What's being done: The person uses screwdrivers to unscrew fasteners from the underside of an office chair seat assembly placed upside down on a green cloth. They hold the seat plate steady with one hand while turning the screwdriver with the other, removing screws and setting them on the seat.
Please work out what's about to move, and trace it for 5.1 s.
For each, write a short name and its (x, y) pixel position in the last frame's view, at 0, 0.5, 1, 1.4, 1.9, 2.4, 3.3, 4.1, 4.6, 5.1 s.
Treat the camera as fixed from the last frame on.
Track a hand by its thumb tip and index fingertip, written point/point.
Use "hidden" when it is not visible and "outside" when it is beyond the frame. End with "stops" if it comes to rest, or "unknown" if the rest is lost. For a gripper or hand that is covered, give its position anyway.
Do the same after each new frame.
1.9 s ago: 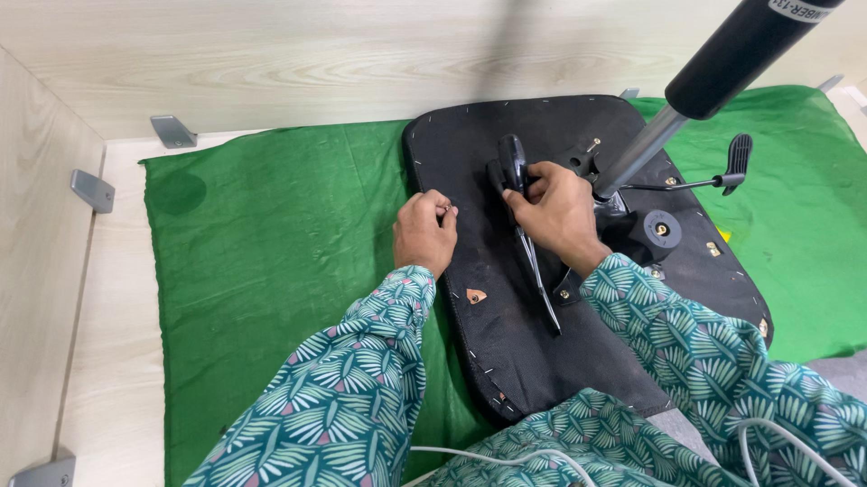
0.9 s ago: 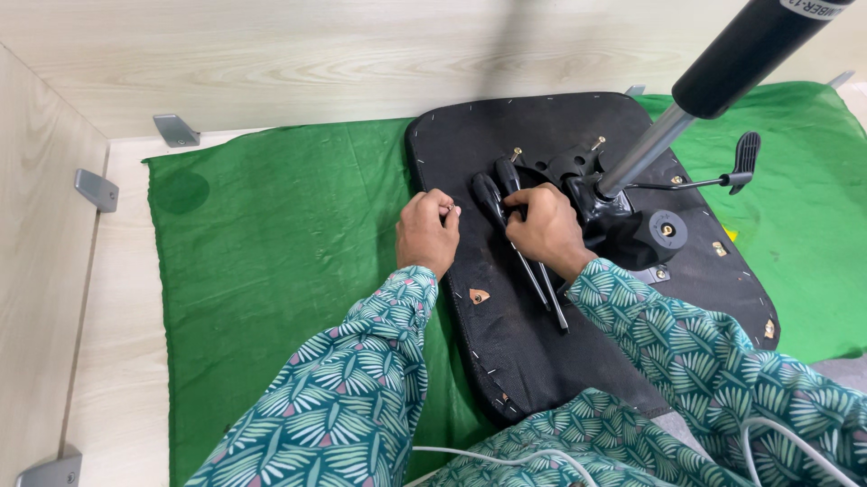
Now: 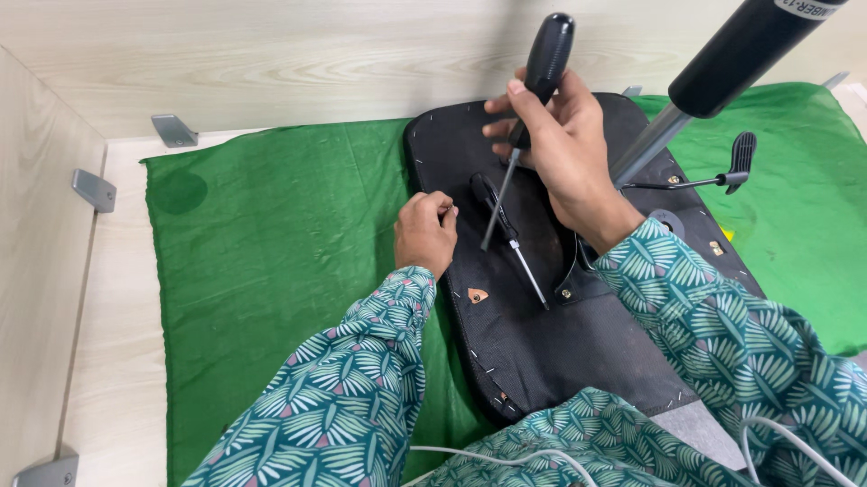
long black-handled flathead screwdriver: (522, 138) (507, 113) (508, 121) hidden (499, 98) (508, 99) (534, 188) (541, 260) stops
shorter black-handled Phillips screwdriver: (511, 238) (511, 238) (511, 238) (511, 238) (511, 238) (511, 238) (511, 238) (513, 238) (519, 178) (513, 126)
right hand: (516, 86)/(517, 77) (511, 78)/(530, 62) (502, 96)/(524, 68) (471, 123)/(499, 74) (476, 120)/(496, 95) (487, 111)/(506, 102) (507, 181)/(513, 149) (490, 226)/(514, 212) (506, 154)/(526, 153) (512, 110)/(524, 106)

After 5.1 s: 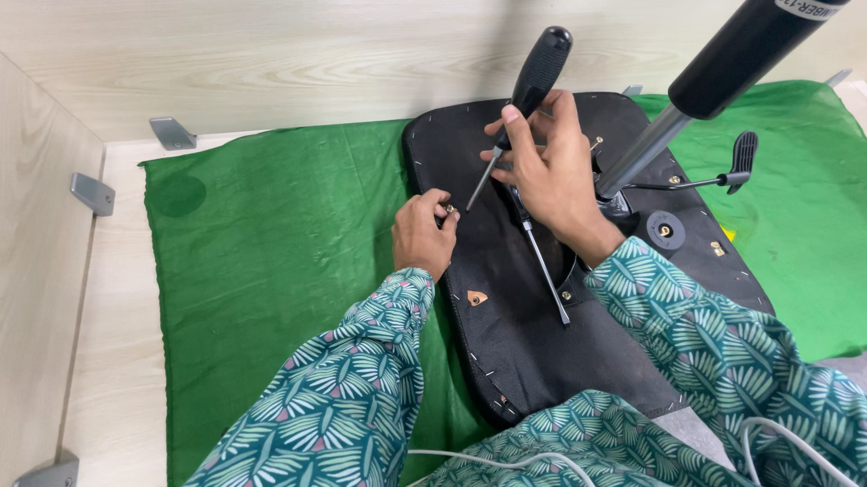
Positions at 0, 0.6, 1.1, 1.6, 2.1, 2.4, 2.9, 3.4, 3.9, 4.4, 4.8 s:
shorter black-handled Phillips screwdriver: (511, 129) (488, 152) (483, 155) (474, 148) (473, 152) (474, 158) (481, 160) (474, 149) (515, 148) (496, 256) (498, 258)
right hand: (510, 111)/(523, 107) (478, 153)/(500, 132) (473, 161)/(472, 149) (462, 155)/(480, 147) (459, 154)/(478, 144) (452, 159)/(477, 150) (469, 161)/(470, 152) (466, 149)/(477, 134) (498, 141)/(494, 118) (478, 246)/(506, 216) (496, 205)/(516, 188)

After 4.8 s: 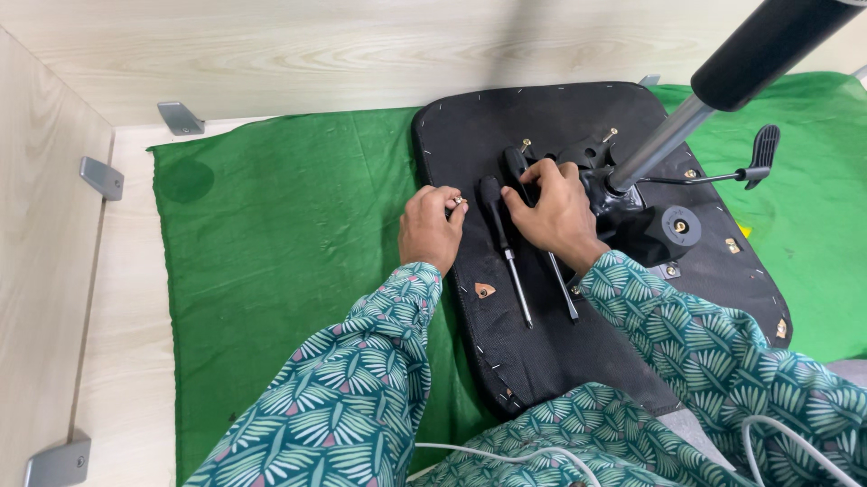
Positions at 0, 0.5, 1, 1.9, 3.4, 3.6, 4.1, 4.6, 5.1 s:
long black-handled flathead screwdriver: (542, 233) (544, 231) (520, 133) (519, 113) (513, 115) (514, 115) (513, 113) (524, 107) (504, 207)
right hand: (507, 196)/(528, 179) (522, 202)/(524, 189) (517, 126)/(554, 76) (519, 102)/(577, 54) (498, 106)/(548, 78) (500, 109)/(550, 82) (497, 105)/(545, 71) (519, 106)/(526, 62) (468, 190)/(475, 192)

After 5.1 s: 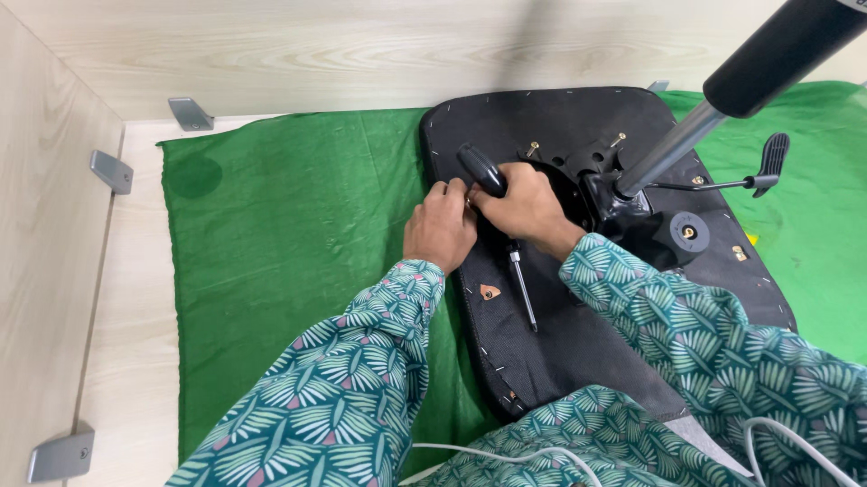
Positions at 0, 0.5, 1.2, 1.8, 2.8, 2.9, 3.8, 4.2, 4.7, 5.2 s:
long black-handled flathead screwdriver: (511, 210) (518, 234) (518, 238) (520, 235) (542, 244) stops
shorter black-handled Phillips screwdriver: (513, 253) (513, 253) (513, 253) (513, 253) (513, 253) (513, 253) (509, 251) (512, 204) (522, 121) (510, 133)
right hand: (475, 192)/(482, 195) (470, 195)/(477, 205) (471, 202)/(475, 213) (472, 203)/(470, 207) (513, 210)/(535, 170) (516, 219)/(537, 176) (485, 229)/(505, 184) (495, 169)/(511, 160) (522, 100)/(557, 47) (510, 123)/(542, 73)

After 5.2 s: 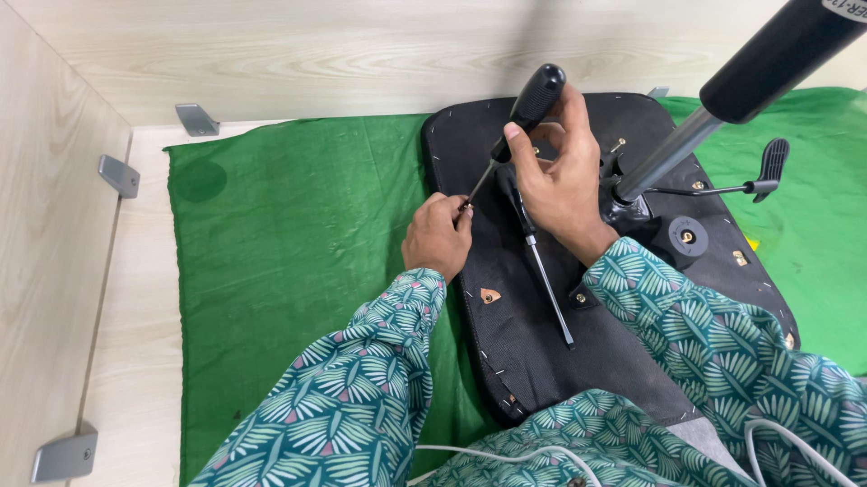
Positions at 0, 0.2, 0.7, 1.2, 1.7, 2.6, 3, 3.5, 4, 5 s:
shorter black-handled Phillips screwdriver: (508, 141) (501, 140) (505, 145) (512, 147) (552, 144) (505, 234) (501, 237) (498, 236) (500, 237) (509, 233)
right hand: (510, 129)/(542, 80) (494, 140)/(529, 88) (495, 151)/(509, 125) (487, 144)/(512, 121) (537, 109)/(541, 98) (471, 203)/(481, 212) (467, 203)/(479, 203) (467, 202)/(482, 200) (469, 204)/(481, 200) (474, 192)/(492, 197)

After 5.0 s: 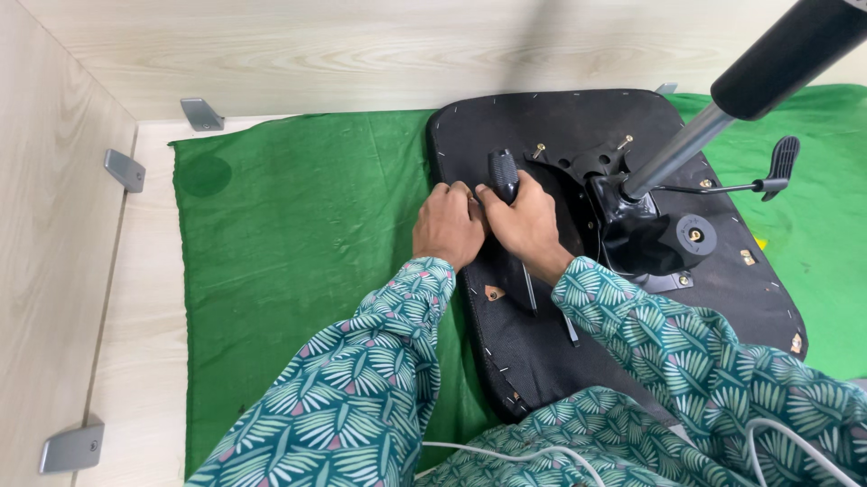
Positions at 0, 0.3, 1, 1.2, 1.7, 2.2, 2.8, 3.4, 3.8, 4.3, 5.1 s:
shorter black-handled Phillips screwdriver: (516, 230) (541, 187) (523, 139) (520, 139) (501, 134) (508, 139) (519, 134) (510, 228) stops
right hand: (481, 189)/(499, 194) (515, 151)/(530, 149) (520, 111)/(539, 99) (509, 116)/(534, 98) (488, 133)/(505, 114) (484, 137)/(504, 129) (505, 136)/(503, 111) (476, 200)/(480, 210) (479, 204)/(485, 207) stops

